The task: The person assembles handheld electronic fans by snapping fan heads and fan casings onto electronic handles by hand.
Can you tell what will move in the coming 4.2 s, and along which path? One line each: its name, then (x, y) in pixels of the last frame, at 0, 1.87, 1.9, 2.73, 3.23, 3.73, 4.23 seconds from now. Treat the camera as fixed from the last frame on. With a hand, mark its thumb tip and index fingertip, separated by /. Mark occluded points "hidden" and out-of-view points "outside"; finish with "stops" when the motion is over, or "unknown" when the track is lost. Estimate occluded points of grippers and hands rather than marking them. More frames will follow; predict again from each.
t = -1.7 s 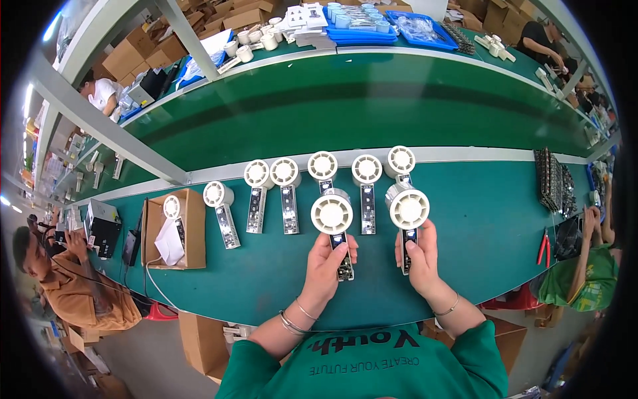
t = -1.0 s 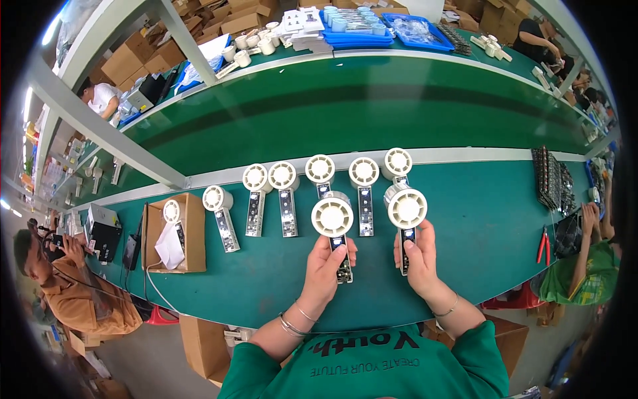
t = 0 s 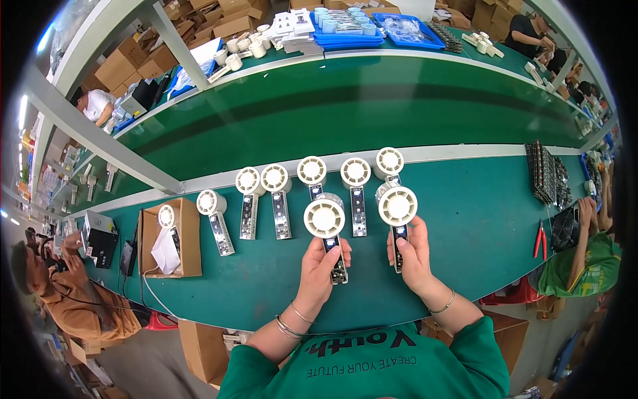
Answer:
white handheld fan with exposed circuit board: (214, 217) (214, 217) (214, 217) (224, 201) (187, 216) (231, 276) (257, 314)
white handheld fan with exposed circuit board: (249, 199) (249, 199) (249, 199) (248, 184) (233, 163) (398, 260) (394, 295)
white handheld fan with exposed circuit board: (328, 233) (444, 164) (446, 167) (434, 196) stops
white handheld fan with exposed circuit board: hidden (467, 153) (468, 153) (465, 173) stops
left hand: (338, 248)/(339, 228) (450, 186)/(443, 169) (447, 188)/(436, 171) (242, 219)/(233, 223) (204, 241)/(191, 225) (232, 308)/(214, 279) (252, 329)/(253, 310)

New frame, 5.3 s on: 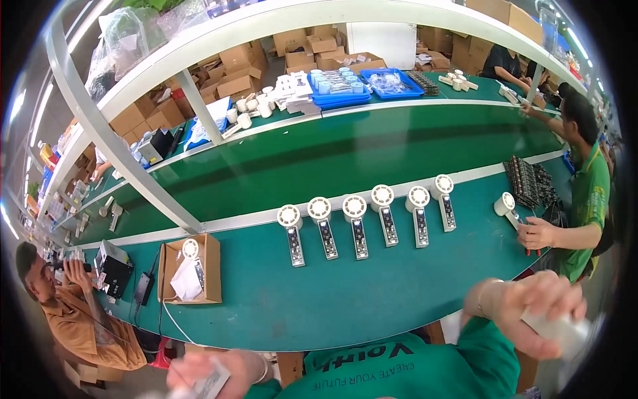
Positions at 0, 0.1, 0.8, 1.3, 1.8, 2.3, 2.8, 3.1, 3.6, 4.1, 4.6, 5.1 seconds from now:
white handheld fan with exposed circuit board: (204, 385) (195, 388) (200, 342) (211, 374) (176, 324) (218, 162) (241, 175) (236, 183) stops
white handheld fan with exposed circuit board: (563, 334) (547, 305) (547, 318) (520, 306) (524, 266) (363, 106) (353, 139) (347, 154) stops
white handheld fan with exposed circuit board: (292, 231) (292, 231) (292, 231) (292, 231) (292, 231) (292, 231) (292, 231) (290, 228) (259, 244) (205, 348) (290, 323) (280, 329)
white handheld fan with exposed circuit board: (323, 223) (323, 223) (323, 223) (323, 223) (323, 223) (323, 223) (323, 223) (322, 220) (329, 190) (419, 227) (403, 293) (412, 277)
left hand: (198, 392)/(183, 367) (199, 398)/(177, 365) (233, 337)/(226, 323) (227, 373)/(214, 342) (205, 343)/(202, 318) (229, 177)/(223, 175) (246, 182)/(239, 190) (306, 233)/(295, 238) (271, 240)/(271, 237) (245, 348)/(212, 317) (281, 337)/(277, 322) (274, 342)/(268, 328)
right hand: (520, 343)/(540, 312) (535, 349)/(559, 311) (470, 315)/(475, 291) (474, 297)/(475, 246) (479, 285)/(481, 239) (360, 128)/(367, 135) (343, 155)/(355, 151) (326, 240)/(341, 223) (328, 221)/(332, 203) (403, 274)/(408, 237) (422, 304)/(417, 290) (424, 297)/(424, 281)

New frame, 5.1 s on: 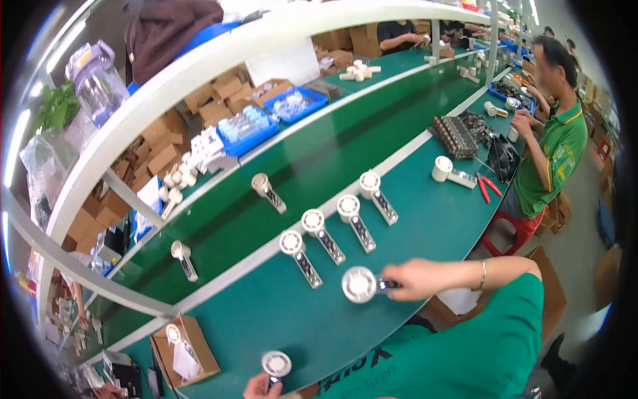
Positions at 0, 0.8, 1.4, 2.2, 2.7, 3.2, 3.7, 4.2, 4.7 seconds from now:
white handheld fan with exposed circuit board: (275, 372) (285, 351) (289, 336) (294, 312) (230, 361) (276, 387) (241, 310) hidden hidden
white handheld fan with exposed circuit board: (369, 285) (375, 291) (579, 242) (425, 274) (577, 207) hidden (587, 264) (491, 258) (433, 294)
left hand: (278, 384)/(268, 374) (289, 365)/(279, 353) (272, 315)/(261, 299) (277, 341)/(269, 325) (291, 258)/(259, 247) (428, 105)/(346, 84) (262, 313)/(222, 294) (269, 337)/(264, 320) (313, 306)/(300, 284)
right hand: (393, 296)/(387, 281) (394, 306)/(391, 290) (492, 264)/(490, 225) (410, 294)/(408, 276) (449, 224)/(444, 189) (488, 222)/(486, 186) (436, 250)/(452, 203) (425, 256)/(425, 229) (409, 291)/(411, 281)

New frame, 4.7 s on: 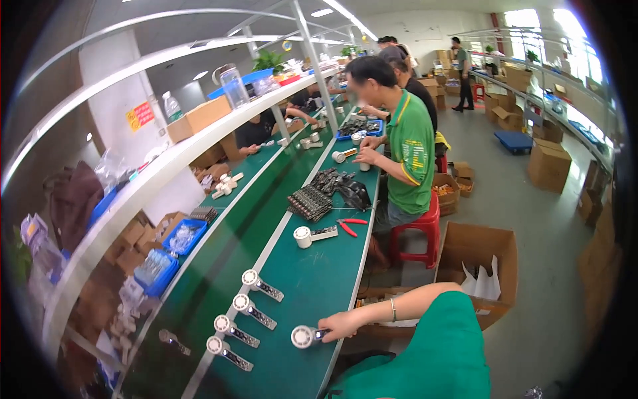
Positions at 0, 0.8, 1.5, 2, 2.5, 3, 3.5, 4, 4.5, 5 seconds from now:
white handheld fan with exposed circuit board: hidden outside (132, 359) (152, 374) (149, 361) stops
white handheld fan with exposed circuit board: (311, 336) (259, 345) (174, 285) (191, 300) (174, 319) stops
white handheld fan with exposed circuit board: (226, 352) (226, 352) (226, 352) (226, 352) (229, 351) (207, 365) outside outside outside outside
white handheld fan with exposed circuit board: (234, 330) (234, 330) (234, 330) (234, 330) (231, 330) (223, 317) (250, 312) (293, 357) (283, 350) (236, 334)
right hand: (323, 342)/(324, 334) (360, 337)/(344, 286) (191, 294)/(197, 293) (205, 302)/(208, 296) (249, 345)/(254, 336) (235, 329)/(240, 325) (286, 336)/(272, 306) (317, 354)/(305, 347) (306, 349)/(299, 341) (268, 349)/(251, 331)

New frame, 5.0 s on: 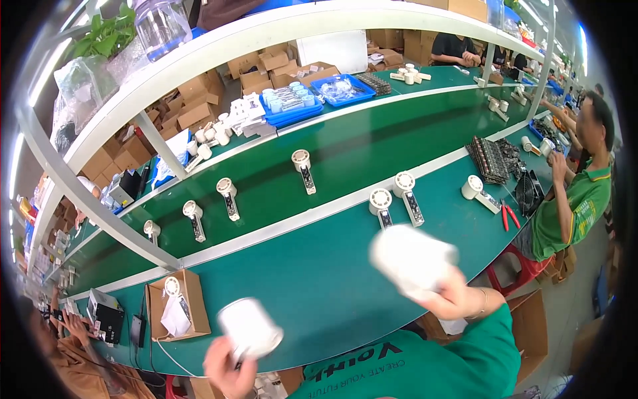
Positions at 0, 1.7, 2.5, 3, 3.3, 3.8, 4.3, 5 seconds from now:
white handheld fan with exposed circuit board: (246, 334) (195, 369) (229, 168) (234, 190) (224, 197) stops
white handheld fan with exposed circuit board: (417, 264) (535, 309) (342, 117) (334, 158) stops
white handheld fan with exposed circuit board: (383, 207) (383, 207) (383, 207) (383, 207) (383, 207) (387, 217) (214, 371) (285, 334)
white handheld fan with exposed circuit board: (408, 196) (408, 196) (408, 196) (408, 196) (415, 187) (436, 180) (568, 281) (397, 278)
left hand: (248, 355)/(236, 338) (209, 386)/(185, 361) (238, 178)/(231, 174) (244, 190)/(239, 193) (378, 216)/(365, 216) (374, 226)/(370, 225) (233, 367)/(195, 349) (277, 350)/(273, 336)
right hand: (420, 299)/(412, 259) (509, 286)/(523, 226) (339, 125)/(347, 131) (360, 153)/(371, 156) (409, 191)/(422, 197) (415, 199)/(420, 198) (518, 313)/(550, 259) (409, 292)/(415, 282)

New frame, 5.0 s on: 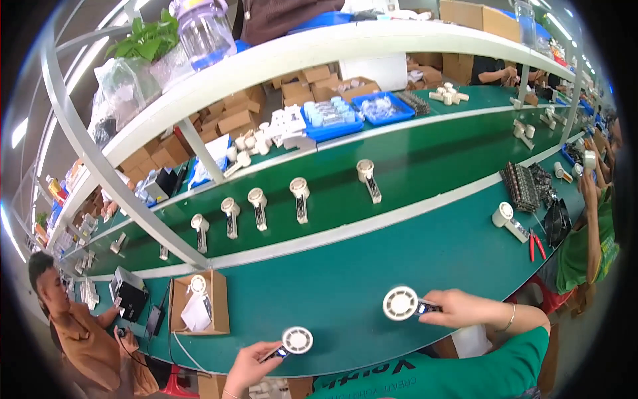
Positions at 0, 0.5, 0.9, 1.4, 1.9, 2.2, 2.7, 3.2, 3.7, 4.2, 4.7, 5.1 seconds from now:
white handheld fan with exposed circuit board: (290, 345) (279, 342) (185, 398) (274, 313) (184, 344) (193, 374) (251, 299) (272, 287) (240, 252) (292, 190) (298, 197) (298, 197)
white handheld fan with exposed circuit board: (411, 305) (414, 283) (558, 291) (412, 261) (534, 268) (532, 324) (477, 218) (433, 245) (475, 184) (365, 166) (368, 174) (368, 174)
left hand: (281, 358)/(281, 345) (274, 360)/(266, 346) outside/(197, 380) (276, 334)/(268, 322) (211, 364)/(199, 331) (223, 384)/(208, 354) (266, 309)/(247, 288) (276, 317)/(266, 304) (262, 270)/(245, 257) (291, 198)/(290, 201) (282, 214)/(279, 209) (303, 232)/(304, 228)
right hand: (422, 320)/(430, 310) (432, 303)/(435, 289) (529, 335)/(551, 274) (432, 294)/(430, 268) (494, 337)/(497, 272) (485, 346)/(509, 266) (439, 267)/(440, 231) (449, 297)/(447, 265) (437, 217)/(437, 191) (364, 177)/(371, 178) (487, 213)/(495, 206) (507, 258)/(512, 235)

